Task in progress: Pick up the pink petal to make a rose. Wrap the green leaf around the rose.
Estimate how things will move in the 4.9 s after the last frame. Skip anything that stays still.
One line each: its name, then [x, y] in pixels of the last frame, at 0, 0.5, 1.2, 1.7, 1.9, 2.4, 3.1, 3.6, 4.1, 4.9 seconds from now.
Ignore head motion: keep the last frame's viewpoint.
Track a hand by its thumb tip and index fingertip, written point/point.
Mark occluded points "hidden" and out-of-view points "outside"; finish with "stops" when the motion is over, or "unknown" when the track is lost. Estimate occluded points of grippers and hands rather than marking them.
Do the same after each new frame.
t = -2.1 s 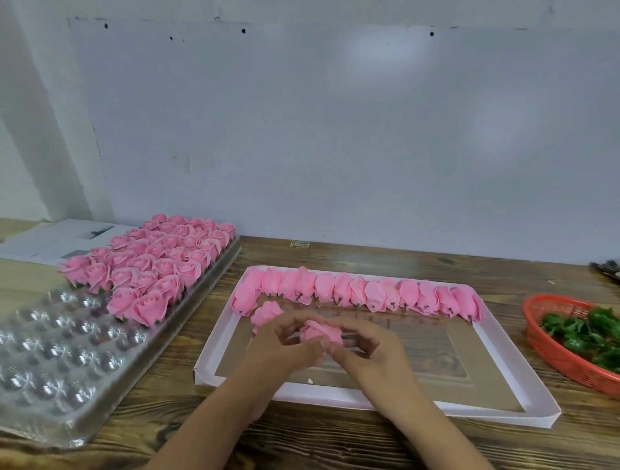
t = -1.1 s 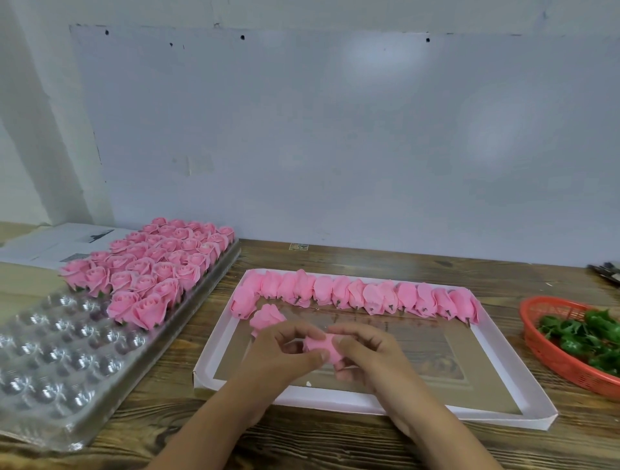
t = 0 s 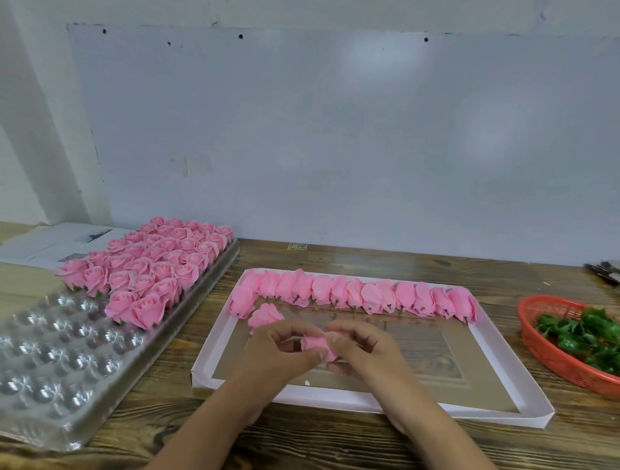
green leaf calyx: hidden hidden hidden hidden hidden [572, 286] [400, 311] [378, 325] [356, 339] [335, 332]
right hand: [327, 336]/[321, 329] [326, 348]/[322, 336] [565, 329]/[578, 342] unknown

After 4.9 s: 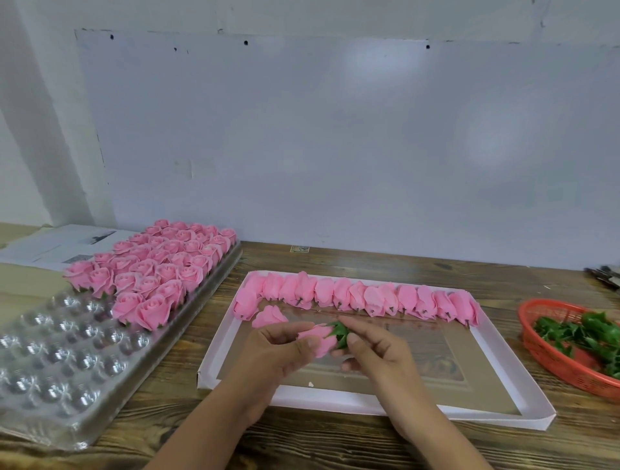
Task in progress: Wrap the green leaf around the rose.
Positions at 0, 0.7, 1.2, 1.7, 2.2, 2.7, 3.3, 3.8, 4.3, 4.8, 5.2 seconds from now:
pink foam rose: [318, 340] [318, 343] [318, 346] [317, 350] [319, 358] [328, 336] [322, 358] [325, 349] [324, 351] [330, 348] [331, 349]
green leaf calyx: [339, 334] [335, 337] [334, 338] [332, 343] [334, 352] [346, 339] hidden hidden hidden hidden hidden
left hand: [326, 341]/[323, 326] [318, 342]/[324, 330] [318, 339]/[325, 329] [324, 344]/[328, 335] [325, 352]/[329, 346] [333, 347]/[328, 320] [330, 335]/[334, 323] [350, 369]/[343, 323] [351, 371]/[345, 331] [332, 351]/[343, 320] [314, 336]/[338, 325]
right hand: [347, 341]/[336, 322] [341, 344]/[334, 326] [338, 351]/[334, 325] [334, 358]/[330, 331] [329, 366]/[324, 340] [336, 354]/[333, 333] [311, 380]/[308, 369] [316, 369]/[311, 364] [315, 370]/[311, 370] [316, 365]/[309, 359] [319, 369]/[309, 358]

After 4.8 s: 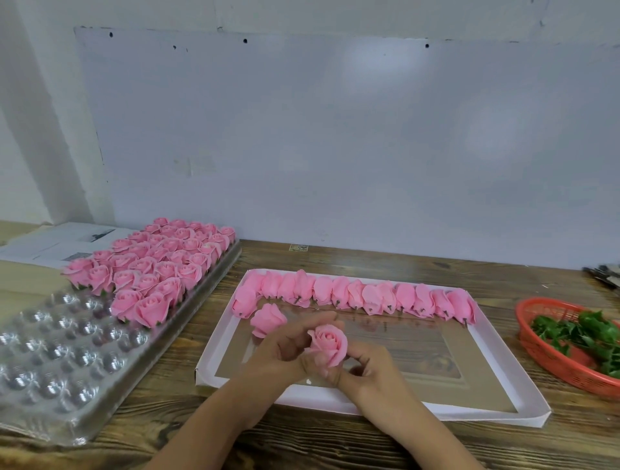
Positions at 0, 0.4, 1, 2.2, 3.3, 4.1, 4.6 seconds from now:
pink foam rose: [327, 345] [328, 346] [321, 352] [326, 351] [328, 334] [263, 319] [119, 321]
left hand: [329, 348]/[340, 318] [311, 334]/[335, 323] [341, 358]/[346, 331] [339, 349]/[346, 327] [338, 356]/[333, 322] [276, 343]/[274, 316] [129, 341]/[121, 308]
right hand: [313, 362]/[306, 356] [316, 366]/[307, 355] [310, 366]/[301, 358] [312, 365]/[303, 360] [318, 356]/[314, 348] [329, 357]/[328, 323] [334, 357]/[328, 325]

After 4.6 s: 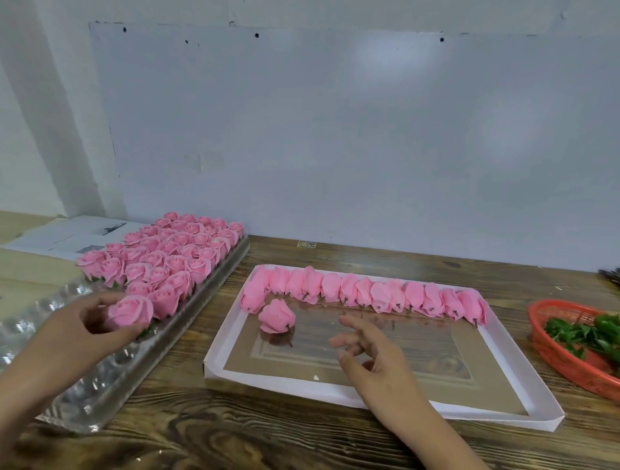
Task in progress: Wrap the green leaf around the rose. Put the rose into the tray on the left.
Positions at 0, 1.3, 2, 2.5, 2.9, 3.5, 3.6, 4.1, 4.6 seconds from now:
pink foam rose: [131, 312] [144, 316] [144, 317] stops
left hand: [140, 333]/[132, 300] [149, 341]/[150, 282] [149, 338]/[153, 281] [143, 339]/[156, 285] [145, 343]/[158, 287] [145, 341]/[156, 286] [144, 341]/[156, 286] [161, 337]/[149, 276] [312, 416]/[310, 390]

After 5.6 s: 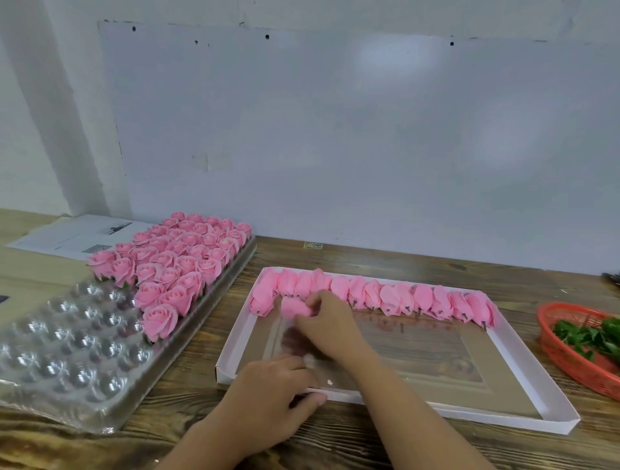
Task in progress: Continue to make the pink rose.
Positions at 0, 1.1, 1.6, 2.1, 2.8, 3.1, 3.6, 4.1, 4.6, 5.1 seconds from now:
pink foam rose: [295, 308] [339, 339] [341, 350] [341, 349] [338, 345] stops
left hand: [328, 397]/[320, 395] [374, 322]/[360, 328] [331, 314]/[339, 332] [340, 315]/[348, 337] [335, 317]/[346, 334] [342, 321]/[354, 340] [339, 320]/[348, 336] [337, 316]/[343, 337] [336, 321]/[341, 334] [329, 321]/[331, 336]
right hand: [294, 314]/[303, 312] [350, 338]/[329, 336] [339, 347]/[339, 335] [344, 342]/[337, 346] [339, 363]/[338, 333] [347, 347]/[343, 336] [350, 344]/[346, 338] [345, 345]/[343, 340] [345, 345]/[344, 340] [549, 314]/[537, 316]

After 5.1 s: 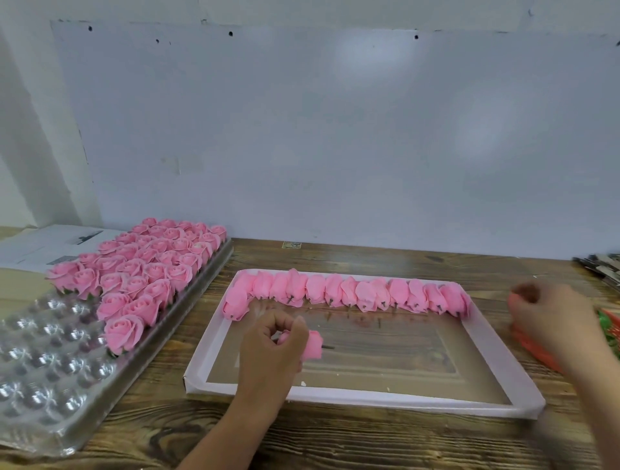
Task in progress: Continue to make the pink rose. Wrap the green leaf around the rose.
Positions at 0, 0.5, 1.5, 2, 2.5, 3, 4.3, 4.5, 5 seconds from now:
green leaf calyx: hidden hidden hidden [574, 275] [472, 288] [346, 329] [321, 339] [319, 341] [315, 346]
left hand: [300, 321]/[301, 337] [299, 321]/[299, 336] [301, 321]/[301, 338] [299, 322]/[299, 338] [296, 322]/[294, 335] [285, 320]/[285, 333] [301, 311]/[304, 334] [297, 310]/[302, 338] [302, 312]/[308, 344]
right hand: [517, 301]/[505, 304] [542, 327]/[549, 344] [564, 295]/[559, 302] [557, 272]/[564, 286] [479, 276]/[457, 288] [337, 340]/[333, 317] [325, 355]/[328, 337] [322, 358]/[325, 338] [326, 356]/[323, 344]

